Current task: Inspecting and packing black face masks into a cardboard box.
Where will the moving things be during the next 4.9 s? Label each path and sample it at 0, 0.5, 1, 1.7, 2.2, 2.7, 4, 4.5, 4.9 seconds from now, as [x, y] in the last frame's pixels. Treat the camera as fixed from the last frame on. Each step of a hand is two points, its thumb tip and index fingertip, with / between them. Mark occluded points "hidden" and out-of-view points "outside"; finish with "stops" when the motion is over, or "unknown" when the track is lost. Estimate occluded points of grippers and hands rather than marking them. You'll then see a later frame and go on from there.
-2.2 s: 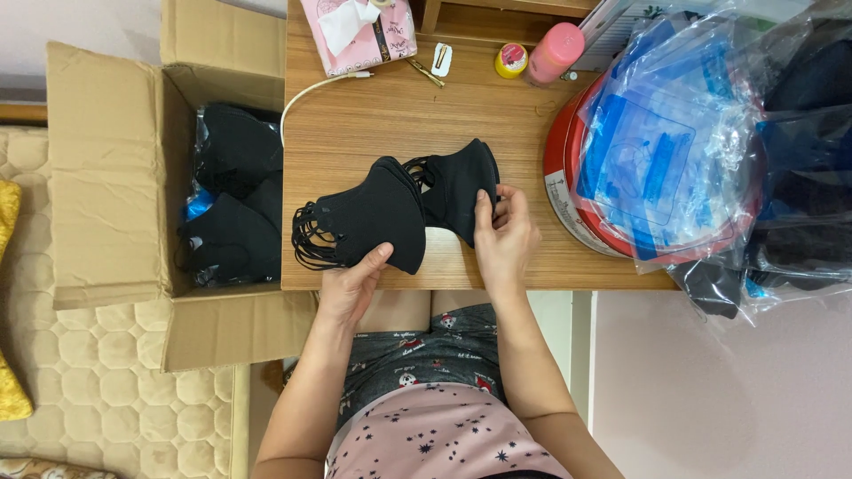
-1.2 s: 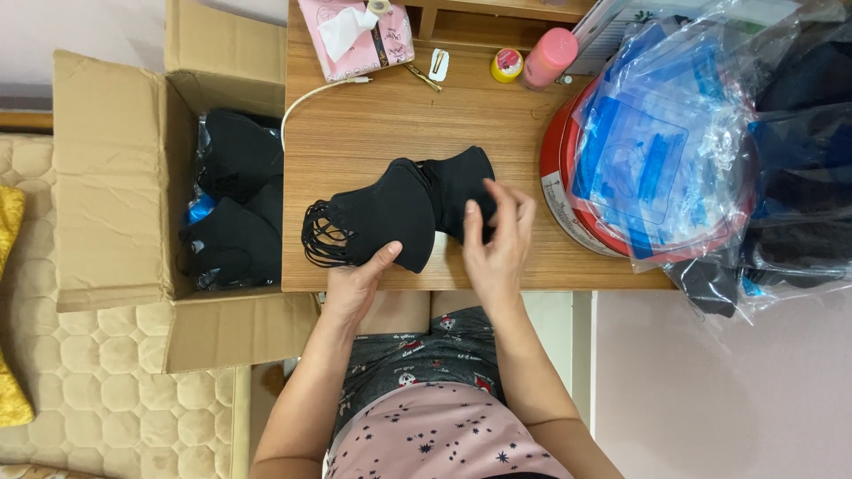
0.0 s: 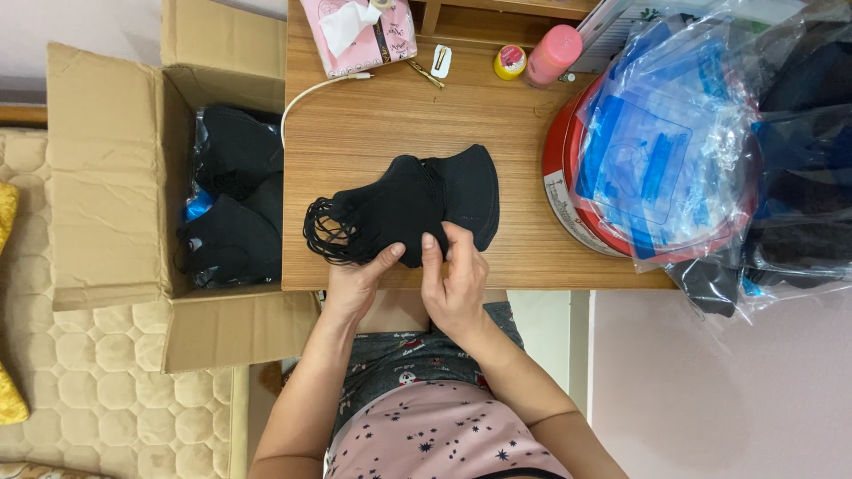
black face mask: [394, 213] [410, 244] [479, 190] [459, 192] [460, 192] [464, 188] [464, 188] hidden hidden
black face mask: hidden hidden [374, 218] [373, 217] [377, 215] [381, 214] [402, 233] [494, 179] [463, 187]
right hand: [432, 239]/[430, 235] [448, 255]/[447, 253] [503, 206]/[509, 202] [481, 201]/[498, 184] [477, 199]/[497, 177] [408, 240]/[430, 198] [458, 249]/[445, 242] [528, 205]/[529, 203] [491, 199]/[496, 194]

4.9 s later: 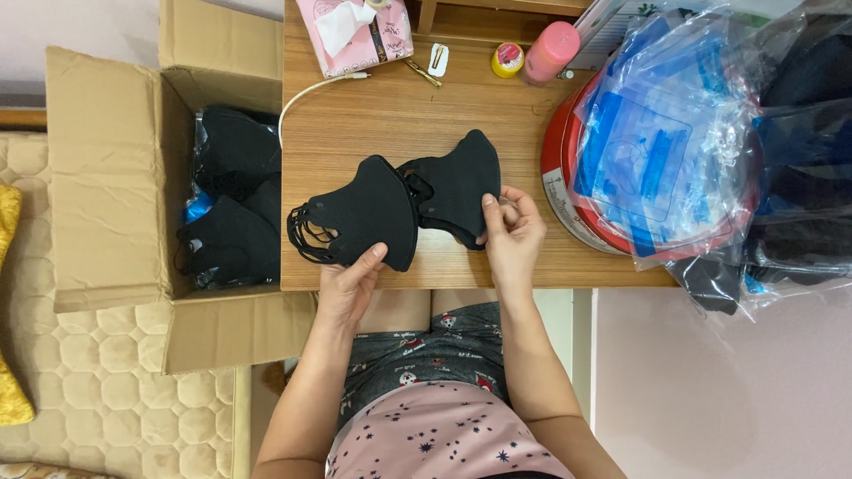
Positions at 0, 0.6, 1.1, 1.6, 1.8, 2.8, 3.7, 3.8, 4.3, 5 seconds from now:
black face mask: [367, 217] [375, 216] [379, 215] [378, 215] [379, 216] [420, 259] [462, 189] stops
right hand: [489, 198]/[495, 192] [482, 202]/[500, 179] [451, 218]/[451, 193] [412, 232]/[425, 195] [408, 237]/[415, 215] [478, 259]/[470, 253] [486, 202]/[497, 188] [485, 203]/[501, 184] [481, 204]/[502, 180] [408, 240]/[424, 199]

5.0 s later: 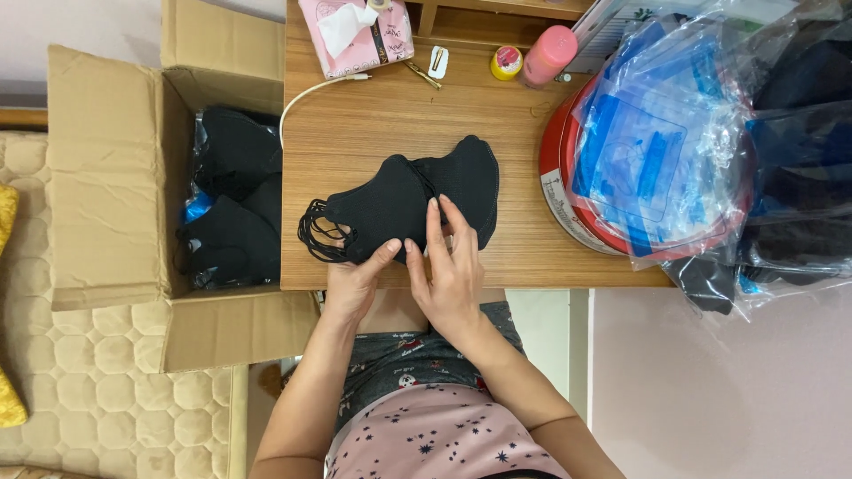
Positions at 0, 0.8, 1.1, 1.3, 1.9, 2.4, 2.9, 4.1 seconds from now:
black face mask: [379, 213] [384, 218] [390, 219] [416, 254] [471, 178] [464, 187] [462, 188] [466, 178]
right hand: [411, 239]/[427, 197] [423, 243]/[419, 237] [449, 242]/[439, 233] [466, 257]/[455, 254] [504, 201]/[508, 199] [490, 202]/[500, 187] [485, 202]/[500, 179] [413, 234]/[423, 202]

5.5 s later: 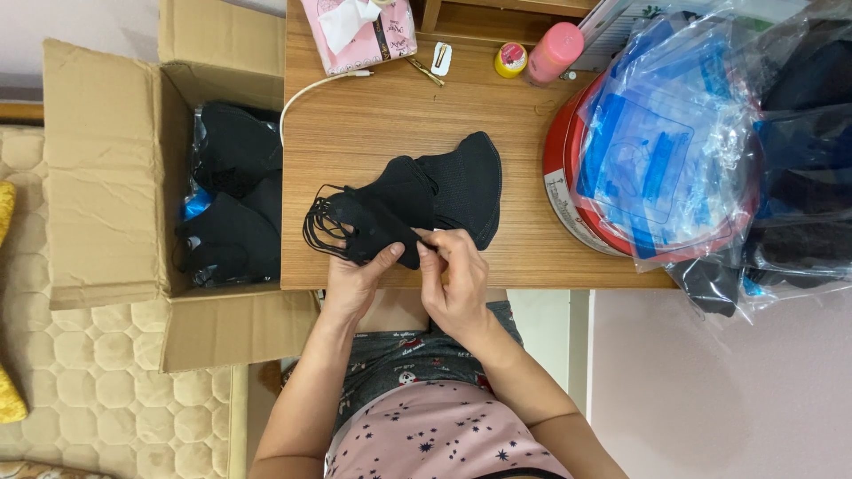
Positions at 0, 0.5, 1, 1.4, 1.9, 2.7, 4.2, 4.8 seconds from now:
black face mask: [381, 226] [473, 244] [465, 184] [463, 186] [461, 188] [467, 181] [467, 181] hidden
black face mask: hidden [381, 208] [372, 214] [376, 215] [379, 216] [383, 216] [402, 231] [492, 182]
right hand: [422, 241]/[419, 240] [513, 247]/[524, 237] [491, 198]/[497, 198] [486, 199]/[502, 181] [482, 200]/[502, 177] [415, 231]/[436, 191] [447, 244]/[442, 242] [525, 199]/[531, 203]

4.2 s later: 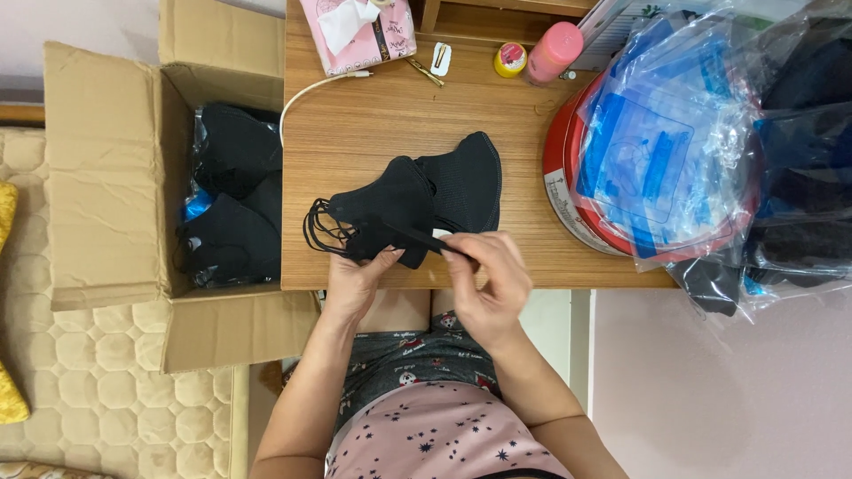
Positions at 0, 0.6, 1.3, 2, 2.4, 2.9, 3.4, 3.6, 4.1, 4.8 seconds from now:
black face mask: [402, 232] [492, 182] [465, 187] [467, 181] [467, 181] [467, 181] [467, 181] [467, 181] [467, 181] hidden
black face mask: hidden [374, 218] [374, 216] [381, 216] [381, 216] [378, 223] [394, 218] [392, 223] [490, 203] [459, 189]
right hand: [447, 244]/[442, 243] [525, 198]/[532, 203] [480, 195]/[504, 184] [437, 222]/[445, 190] [416, 231]/[425, 199] [409, 241]/[414, 237] [442, 240]/[435, 236] [444, 250]/[432, 245] [528, 216]/[529, 214] [490, 196]/[497, 191]

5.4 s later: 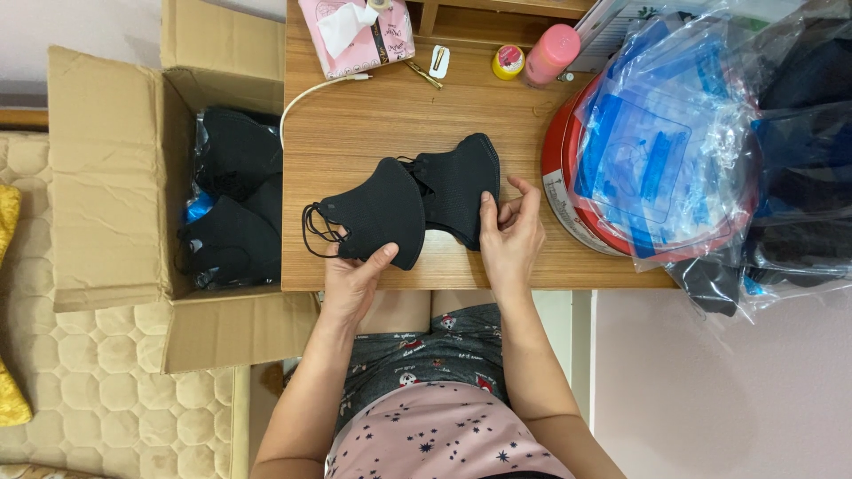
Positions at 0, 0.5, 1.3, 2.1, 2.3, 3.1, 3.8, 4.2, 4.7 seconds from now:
stack of black face masks: [370, 216] [378, 216] [380, 214] [387, 208] [388, 199] [374, 203] [386, 212] stops
black face mask: [461, 188] [474, 174] [474, 174] [474, 174] [474, 174] hidden hidden hidden hidden
black face mask: [377, 216] [385, 216] [384, 214] [403, 245] [458, 234] [468, 178] [467, 184] [473, 172] [473, 172]
left hand: [395, 251]/[374, 218] [404, 252]/[383, 220] [408, 247]/[391, 217] [411, 253]/[394, 217] [409, 255]/[391, 214] [394, 240]/[373, 204] [407, 247]/[387, 206] [412, 248]/[394, 210] [413, 248]/[394, 212]
right hand: [488, 196]/[508, 180] [440, 219]/[448, 191] [416, 227]/[420, 215] [449, 253]/[443, 250] [504, 238]/[512, 226] [492, 188]/[498, 186] [489, 198]/[514, 179] [442, 222]/[449, 197] [423, 236]/[440, 217]

